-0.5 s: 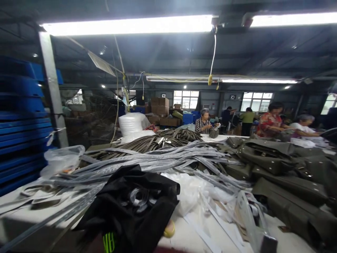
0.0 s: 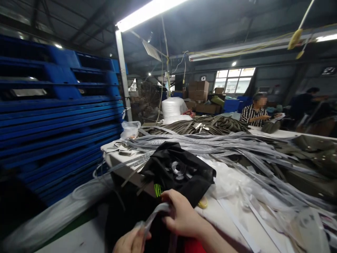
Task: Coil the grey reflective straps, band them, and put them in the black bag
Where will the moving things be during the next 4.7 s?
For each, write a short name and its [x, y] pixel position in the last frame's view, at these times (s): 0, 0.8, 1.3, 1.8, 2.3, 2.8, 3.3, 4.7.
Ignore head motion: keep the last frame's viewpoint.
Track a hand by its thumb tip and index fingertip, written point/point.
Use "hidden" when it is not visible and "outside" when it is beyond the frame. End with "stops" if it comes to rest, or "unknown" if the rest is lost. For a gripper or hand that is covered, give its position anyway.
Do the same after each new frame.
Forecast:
grey reflective strap: [155, 213] [149, 234] [152, 222] [140, 219] [145, 203] [148, 252] outside outside
right hand: [160, 228]/[156, 211] [157, 244]/[148, 223] [160, 223]/[162, 225] [167, 215]/[166, 230] [154, 236]/outside [166, 232]/[171, 243] outside [239, 207]/[241, 214]

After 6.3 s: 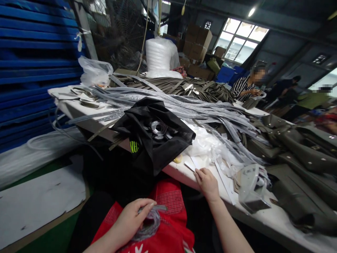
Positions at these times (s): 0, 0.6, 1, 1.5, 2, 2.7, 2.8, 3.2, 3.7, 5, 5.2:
grey reflective strap: [148, 223] [149, 221] [149, 222] [147, 222] [147, 222] [147, 222] [147, 222] [146, 222] [146, 225] [137, 175] [141, 175]
white paper band: [192, 169] [194, 171] [193, 171] [192, 170] [193, 170] [193, 170] [193, 170] [193, 170] [192, 169] [141, 202] [141, 183]
left hand: [153, 203]/[157, 205] [155, 202]/[158, 205] [154, 203]/[157, 205] [152, 203]/[157, 206] [153, 203]/[157, 205] [152, 203]/[156, 205] [152, 203]/[156, 205] [152, 203]/[156, 204] [151, 205]/[156, 207] [136, 175]/[140, 169] [141, 179]/[143, 171]
right hand: [195, 172]/[194, 171] [196, 173]/[196, 173] [196, 172]/[197, 176] [196, 172]/[197, 176] [196, 171]/[197, 176] [196, 171]/[197, 176] [196, 171]/[197, 176] [196, 171]/[198, 176] [198, 172]/[197, 173] [138, 202]/[137, 199] [143, 186]/[142, 195]

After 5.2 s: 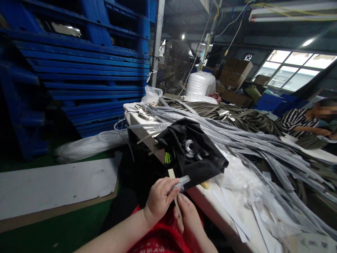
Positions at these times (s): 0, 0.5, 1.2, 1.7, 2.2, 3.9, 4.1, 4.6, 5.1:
grey reflective strap: [178, 186] [177, 185] [174, 226] [174, 238] [177, 245] [189, 220] [189, 210] [176, 206] [178, 205]
white paper band: [175, 193] [173, 176] [177, 206] [177, 214] [180, 227] [189, 222] [191, 216] [179, 205] [179, 205]
piece of clear tape: hidden hidden hidden hidden hidden outside [241, 226] [181, 210] [180, 205]
left hand: [177, 188]/[179, 182] [171, 186]/[175, 180] [177, 212]/[181, 216] [177, 224]/[176, 196] [180, 237]/[183, 219] [192, 212]/[190, 209] [193, 210]/[190, 204] [180, 202]/[179, 197] [181, 205]/[183, 196]
right hand: [178, 197]/[173, 205] [178, 195]/[173, 198] [181, 208]/[177, 208] [178, 217]/[181, 214] [179, 227]/[183, 227] outside [237, 233]/[234, 239] [181, 212]/[184, 225] [178, 207]/[176, 209]

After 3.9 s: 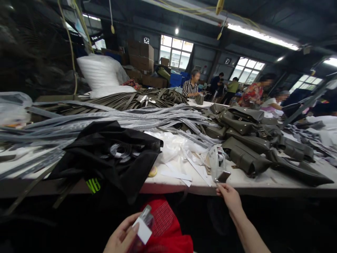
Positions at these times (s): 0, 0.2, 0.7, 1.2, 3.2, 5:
grey reflective strap: [142, 228] [138, 219] [120, 235] [119, 235] [123, 140] hidden
white paper band: [143, 230] [143, 222] [123, 231] [120, 232] hidden hidden
piece of clear tape: [216, 182] [181, 184] [128, 232] [121, 231] hidden hidden
left hand: [140, 219]/[142, 213] [139, 218]/[140, 210] [120, 228]/[122, 219] [120, 232]/[122, 217] [113, 233]/[110, 220] unknown
right hand: [215, 182]/[216, 185] [180, 192]/[181, 196] [127, 236]/[139, 239] [118, 237]/[121, 238] [124, 135]/[124, 134] [140, 231]/[125, 228]

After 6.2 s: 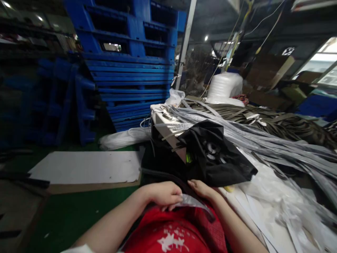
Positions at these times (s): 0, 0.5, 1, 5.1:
grey reflective strap: [190, 201] [181, 194] [180, 193] [195, 171]
left hand: [182, 203]/[176, 208] [170, 198]/[162, 203] [167, 195]/[161, 205] [195, 167]/[193, 187]
right hand: [184, 182]/[184, 187] [198, 191]/[200, 197] [198, 194]/[201, 196] [202, 178]/[204, 166]

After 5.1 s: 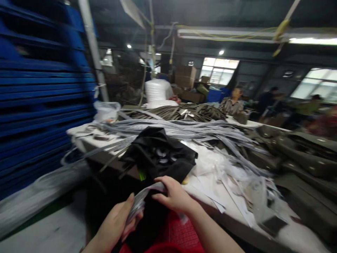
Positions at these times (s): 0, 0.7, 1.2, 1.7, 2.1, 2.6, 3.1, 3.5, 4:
grey reflective strap: [142, 196] [117, 210] [141, 210] [139, 205] [158, 242] outside outside [152, 213] [156, 201]
white paper band: hidden hidden hidden [207, 195] [207, 195] [207, 195] [204, 187] [174, 211] [161, 232]
left hand: [138, 195]/[144, 219] [86, 186]/[111, 177] [137, 198]/[138, 228] [125, 191]/[141, 200] [159, 224]/[165, 219] [171, 235]/[173, 248] [167, 238]/[169, 249] [149, 198]/[153, 196] [155, 205]/[157, 196]
right hand: [152, 199]/[153, 182] [131, 244]/[127, 250] [155, 205]/[152, 205] [142, 213]/[143, 221] [160, 240]/[164, 241] [182, 222]/[181, 223] [212, 193]/[209, 193] [182, 215]/[188, 223] [155, 214]/[156, 221]

